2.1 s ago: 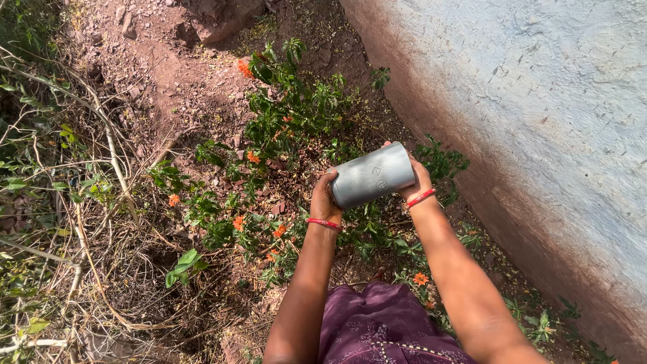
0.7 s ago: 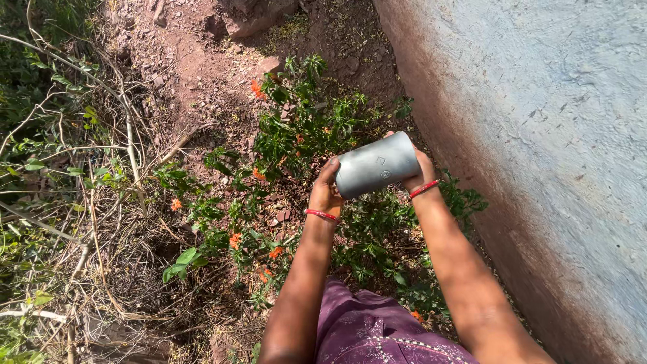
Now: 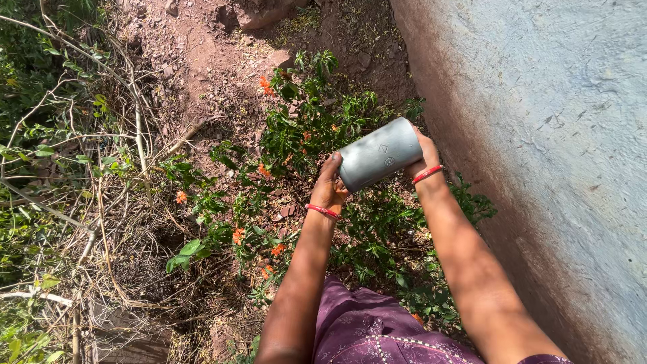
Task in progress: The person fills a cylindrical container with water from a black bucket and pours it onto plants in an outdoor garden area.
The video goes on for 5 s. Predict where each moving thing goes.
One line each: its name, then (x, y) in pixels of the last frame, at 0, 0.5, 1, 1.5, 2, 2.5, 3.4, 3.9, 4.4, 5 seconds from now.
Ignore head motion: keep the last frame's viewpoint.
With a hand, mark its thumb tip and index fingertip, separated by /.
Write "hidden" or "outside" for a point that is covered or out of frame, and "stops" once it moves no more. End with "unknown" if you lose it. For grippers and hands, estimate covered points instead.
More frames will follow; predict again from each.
gray cylindrical mug: (379, 154) (400, 161) (419, 173) (438, 184) (442, 189) (419, 190) (379, 212) (376, 227) (372, 224) (370, 225)
left hand: (336, 155)/(339, 152) (359, 156)/(360, 151) (384, 160)/(379, 155) (408, 175)/(396, 161) (414, 183)/(401, 163) (388, 187)/(376, 169) (343, 209)/(348, 195) (340, 229)/(327, 207) (336, 231)/(322, 210) (334, 232)/(319, 214)
right hand: (412, 127)/(401, 125) (430, 146)/(424, 141) (456, 158)/(446, 151) (482, 174)/(470, 163) (484, 177)/(473, 169) (454, 173)/(444, 164) (425, 190)/(409, 181) (408, 206)/(398, 194) (401, 203)/(391, 194) (407, 203)/(398, 194)

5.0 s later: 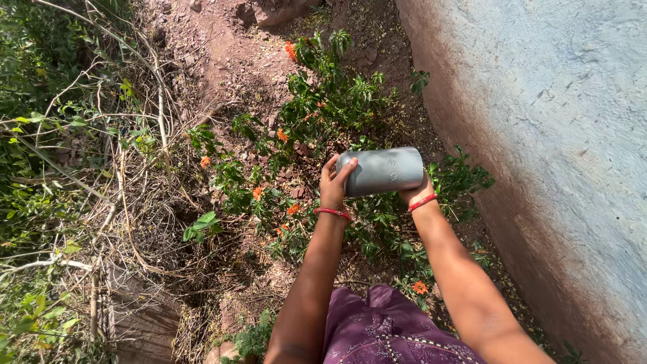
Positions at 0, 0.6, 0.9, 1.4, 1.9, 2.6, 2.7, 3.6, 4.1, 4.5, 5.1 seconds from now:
gray cylindrical mug: (381, 171) (381, 180) (387, 185) (389, 193) (398, 197) (464, 239) (475, 250) outside outside outside outside
left hand: (353, 162)/(337, 156) (360, 171)/(338, 161) (369, 175)/(344, 164) (364, 187)/(347, 180) (364, 188)/(371, 185) (429, 205)/(440, 208) (440, 212)/(448, 213) (558, 306)/(563, 315) outside outside outside

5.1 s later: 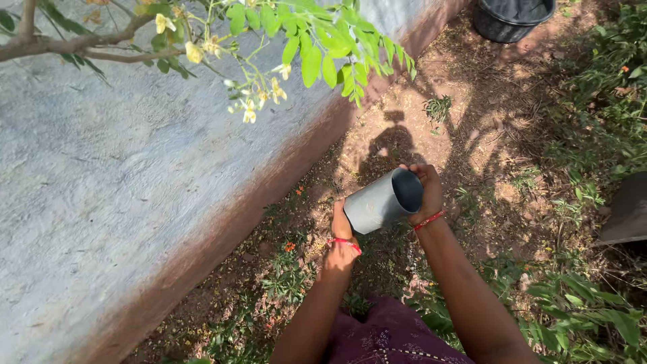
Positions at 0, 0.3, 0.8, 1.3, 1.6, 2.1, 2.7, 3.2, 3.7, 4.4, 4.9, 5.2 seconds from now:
gray cylindrical mug: (383, 200) (380, 197) (402, 186) (459, 151) (487, 140) (509, 129) (508, 68) (502, 61) (513, 43) (555, 29) (566, 2) outside
left hand: (341, 199)/(353, 199) (342, 191)/(358, 190) (362, 179)/(376, 185) (416, 143)/(423, 151) (446, 132)/(449, 141) (469, 118)/(471, 131) (468, 70)/(473, 82) (467, 63)/(473, 75) (477, 46)/(481, 58) (518, 32)/(516, 46) (536, 7)/(545, 20) outside/(526, 8)
right hand: (421, 164)/(416, 170) (421, 162)/(414, 170) (447, 160)/(437, 160) (507, 121)/(492, 118) (539, 113)/(528, 109) (561, 107)/(554, 104) (561, 31)/(542, 31) (549, 18)/(538, 25) (558, 5)/(550, 9) outside outside outside

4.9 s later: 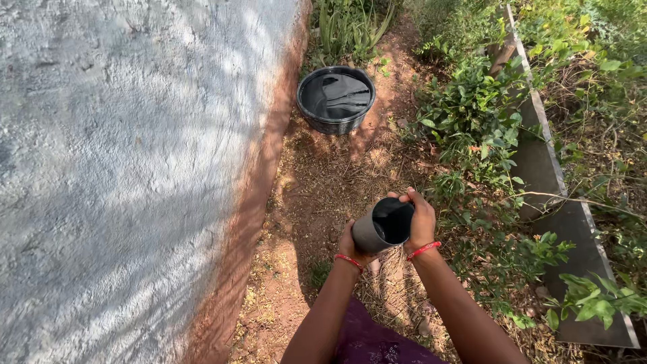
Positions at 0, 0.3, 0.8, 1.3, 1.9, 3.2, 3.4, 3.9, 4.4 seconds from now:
gray cylindrical mug: (383, 224) (352, 182) (337, 161) (332, 118) (344, 96) (331, 31) (338, 31) (339, 40) (335, 56)
left hand: (351, 218)/(372, 221) (325, 189)/(342, 190) (310, 176)/(329, 180) (305, 133)/(317, 134) (317, 103)/(324, 104) (308, 31)/(311, 39) (314, 33)/(318, 41) (319, 40)/(324, 55) (321, 51)/(319, 66)
right hand: (413, 190)/(405, 200) (367, 151)/(359, 147) (341, 138)/(342, 129) (337, 100)/(343, 102) (354, 86)/(358, 85) (346, 24)/(348, 27) (351, 22)/(352, 24) (345, 29)/(351, 29) (339, 49)/(346, 50)

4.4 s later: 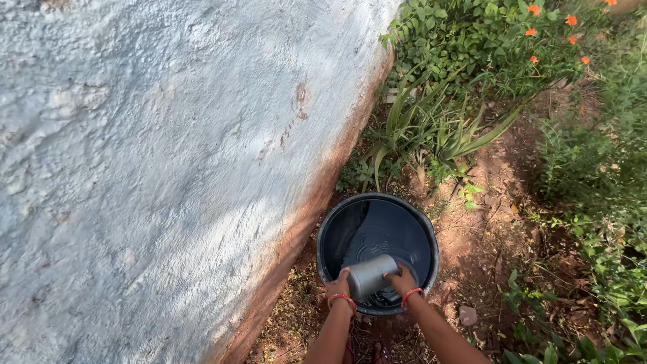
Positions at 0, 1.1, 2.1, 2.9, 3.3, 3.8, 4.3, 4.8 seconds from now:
gray cylindrical mug: (371, 276) (360, 272) (364, 269) (342, 245) (341, 234) (325, 239) (299, 278) (252, 361)
left hand: (348, 264)/(339, 281) (355, 272)/(342, 273) (347, 262)/(358, 264) (327, 246)/(345, 243) (323, 237)/(343, 238) (301, 243)/(327, 232) (278, 288)/(298, 266) outside/(251, 347)
right hand: (381, 270)/(396, 258) (362, 275)/(380, 264) (367, 280)/(369, 272) (334, 269)/(343, 262) (330, 257)/(342, 253) (313, 259)/(336, 259) (287, 254)/(276, 248) (212, 338)/(207, 363)

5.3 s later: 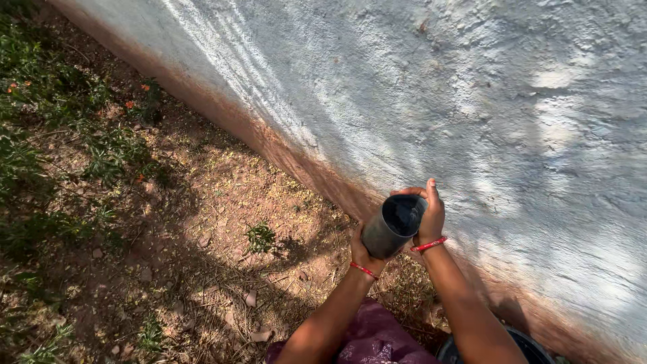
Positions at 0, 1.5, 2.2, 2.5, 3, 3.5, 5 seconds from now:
gray cylindrical mug: (392, 224) (199, 194) (142, 193) (95, 193) (76, 194) (69, 165) outside
left hand: (359, 223)/(381, 219) (187, 213)/(198, 196) (136, 219)/(149, 201) (90, 221)/(101, 200) (77, 216)/(79, 196) (72, 190)/(80, 174) outside
right hand: (437, 179)/(404, 194) (170, 155)/(170, 168) (97, 146)/(99, 171) (47, 145)/(51, 167) (24, 154)/(33, 174) (22, 124)/(31, 142) outside

